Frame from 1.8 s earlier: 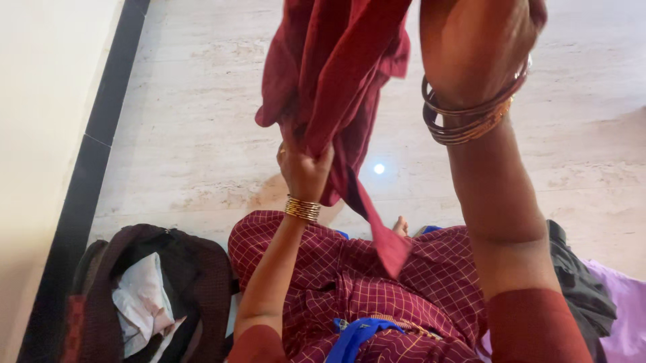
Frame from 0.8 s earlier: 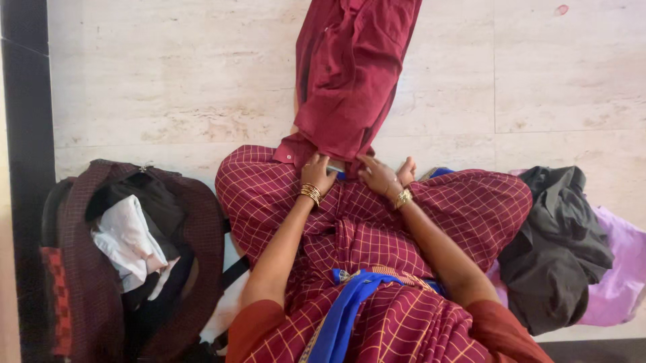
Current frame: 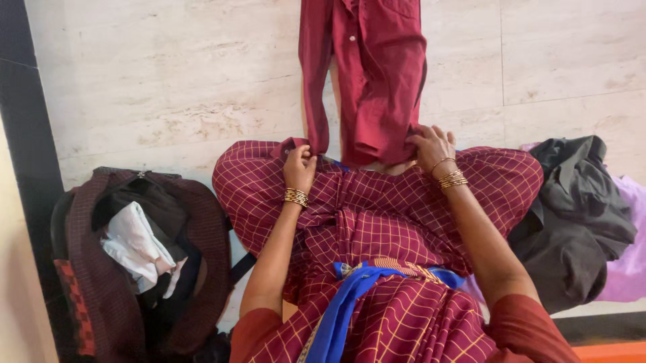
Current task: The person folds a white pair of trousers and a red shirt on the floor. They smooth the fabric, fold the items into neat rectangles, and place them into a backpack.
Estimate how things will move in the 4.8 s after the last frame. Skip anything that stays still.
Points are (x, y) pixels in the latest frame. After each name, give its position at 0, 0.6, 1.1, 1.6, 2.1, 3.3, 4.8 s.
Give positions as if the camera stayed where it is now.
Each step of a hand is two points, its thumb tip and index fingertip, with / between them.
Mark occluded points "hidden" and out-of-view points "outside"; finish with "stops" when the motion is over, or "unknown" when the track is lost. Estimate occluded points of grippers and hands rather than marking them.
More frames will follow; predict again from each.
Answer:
dark red button-up shirt: (371, 55) (376, 60) (376, 63) (376, 61) (372, 81) (362, 85) (368, 75)
left hand: (315, 155)/(309, 146) (335, 151)/(334, 143) (352, 163)/(346, 155) (344, 161)/(342, 160) (335, 162)/(334, 160) (337, 159)/(318, 151) (356, 144)/(346, 139)
right hand: (411, 143)/(407, 139) (389, 162)/(393, 145) (369, 146)/(376, 145) (366, 138)/(371, 141) (399, 148)/(403, 144) (384, 162)/(384, 157) (379, 171)/(385, 165)

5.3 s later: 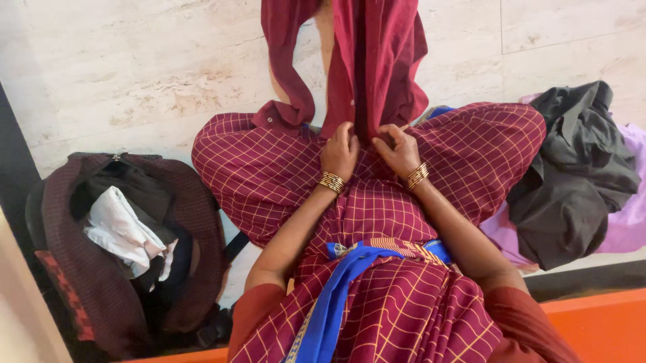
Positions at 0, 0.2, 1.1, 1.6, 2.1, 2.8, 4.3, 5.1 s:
left hand: (354, 137)/(349, 125) (357, 143)/(354, 126) (338, 112)/(335, 107) (331, 111)/(329, 106) (350, 112)/(350, 108) (358, 109)/(357, 110) (356, 112)/(353, 113) (374, 142)/(370, 139)
right hand: (375, 141)/(379, 132) (368, 149)/(372, 140) (365, 111)/(369, 103) (367, 109)/(372, 100) (362, 114)/(366, 106) (373, 112)/(377, 108) (364, 116)/(367, 112) (373, 104)/(374, 98)

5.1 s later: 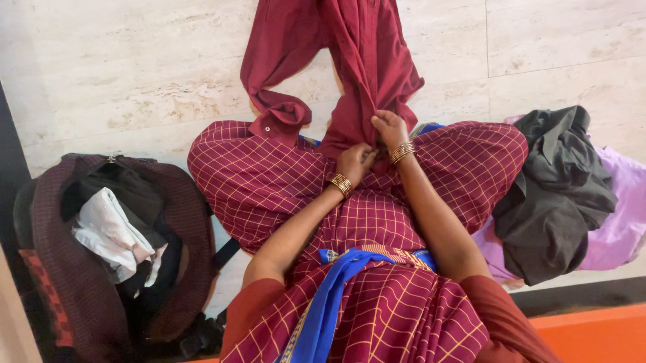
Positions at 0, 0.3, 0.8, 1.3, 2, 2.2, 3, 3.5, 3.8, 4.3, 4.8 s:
dark red button-up shirt: (363, 58) (365, 58) (358, 60) (356, 58) (352, 50) stops
left hand: (374, 154)/(370, 151) (377, 162)/(373, 159) (381, 179)/(376, 175) (353, 107)/(354, 105) (358, 100)/(356, 101) stops
right hand: (374, 118)/(374, 113) (371, 116)/(379, 109) (350, 121)/(372, 90) (368, 109)/(370, 99) (364, 105)/(364, 103) (365, 103)/(362, 101) (374, 101)/(374, 96) (381, 97)/(378, 93) (374, 98)/(372, 95) (369, 100)/(379, 93) (372, 104)/(372, 100)

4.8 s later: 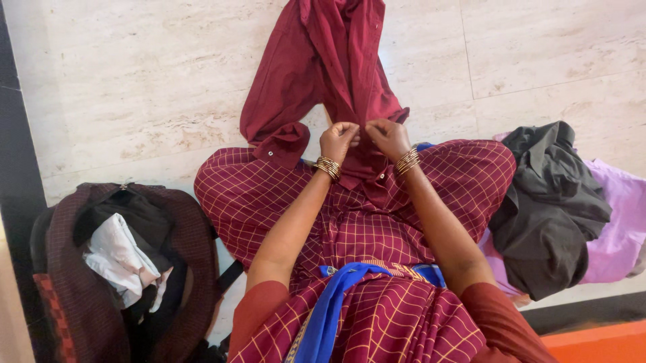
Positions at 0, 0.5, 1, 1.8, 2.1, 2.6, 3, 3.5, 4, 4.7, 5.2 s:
dark red button-up shirt: (345, 81) (343, 83) (346, 84) (344, 83) (340, 79) (340, 81) (340, 82) (341, 82) (348, 109) (343, 105) (344, 103)
left hand: (355, 125)/(356, 127) (352, 128)/(355, 131) (358, 131)/(357, 134) (351, 129)/(353, 133) (352, 130)/(353, 133) (352, 129)/(354, 132) (353, 130)/(354, 135) (354, 133)/(356, 137) (363, 166)/(359, 158) (346, 127)/(346, 124) (355, 123)/(354, 125)
right hand: (368, 128)/(368, 125) (365, 132)/(366, 127) (362, 135)/(364, 131) (359, 139)/(364, 129) (360, 137)/(363, 128) (358, 137)/(363, 130) (358, 139)/(364, 134) (357, 161)/(362, 133) (374, 159)/(371, 158) (362, 132)/(370, 132) (364, 128)/(371, 124)

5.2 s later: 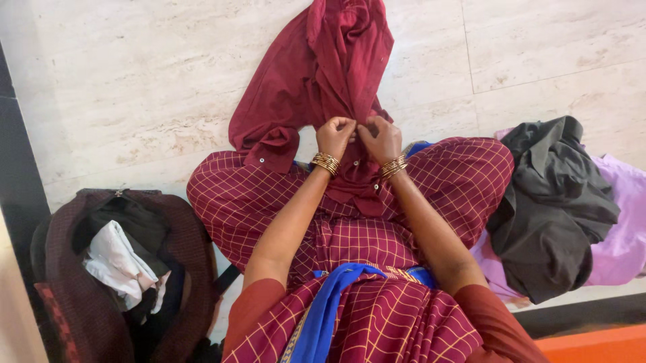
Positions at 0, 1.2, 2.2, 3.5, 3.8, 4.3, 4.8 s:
dark red button-up shirt: (341, 101) (342, 103) (351, 99) (352, 94) (351, 95) (350, 100) (348, 105)
left hand: (353, 121)/(352, 122) (353, 130)/(353, 132) (350, 114)/(354, 113) (368, 109)/(368, 111) (367, 111)/(366, 112) (368, 121)/(362, 120) (361, 123)/(362, 129)
right hand: (362, 126)/(370, 122) (362, 132)/(361, 129) (371, 122)/(376, 120) (376, 115)/(384, 110) (378, 119)/(377, 118) (371, 124)/(376, 120) (369, 130)/(372, 124)

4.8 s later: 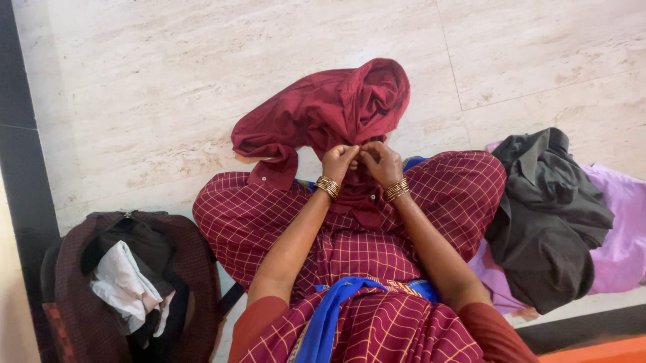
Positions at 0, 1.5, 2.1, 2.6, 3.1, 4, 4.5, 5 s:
left hand: (356, 145)/(357, 151) (356, 153)/(355, 155) (355, 156)/(354, 156) (355, 158)/(354, 157) (356, 158)/(355, 157) (354, 160)/(356, 161) stops
right hand: (363, 151)/(366, 146) (360, 157)/(365, 154) (362, 157)/(364, 155) (362, 162)/(364, 157) (363, 159)/(365, 154) (365, 161)/(365, 157) (362, 164)/(364, 160) (363, 168)/(364, 163)

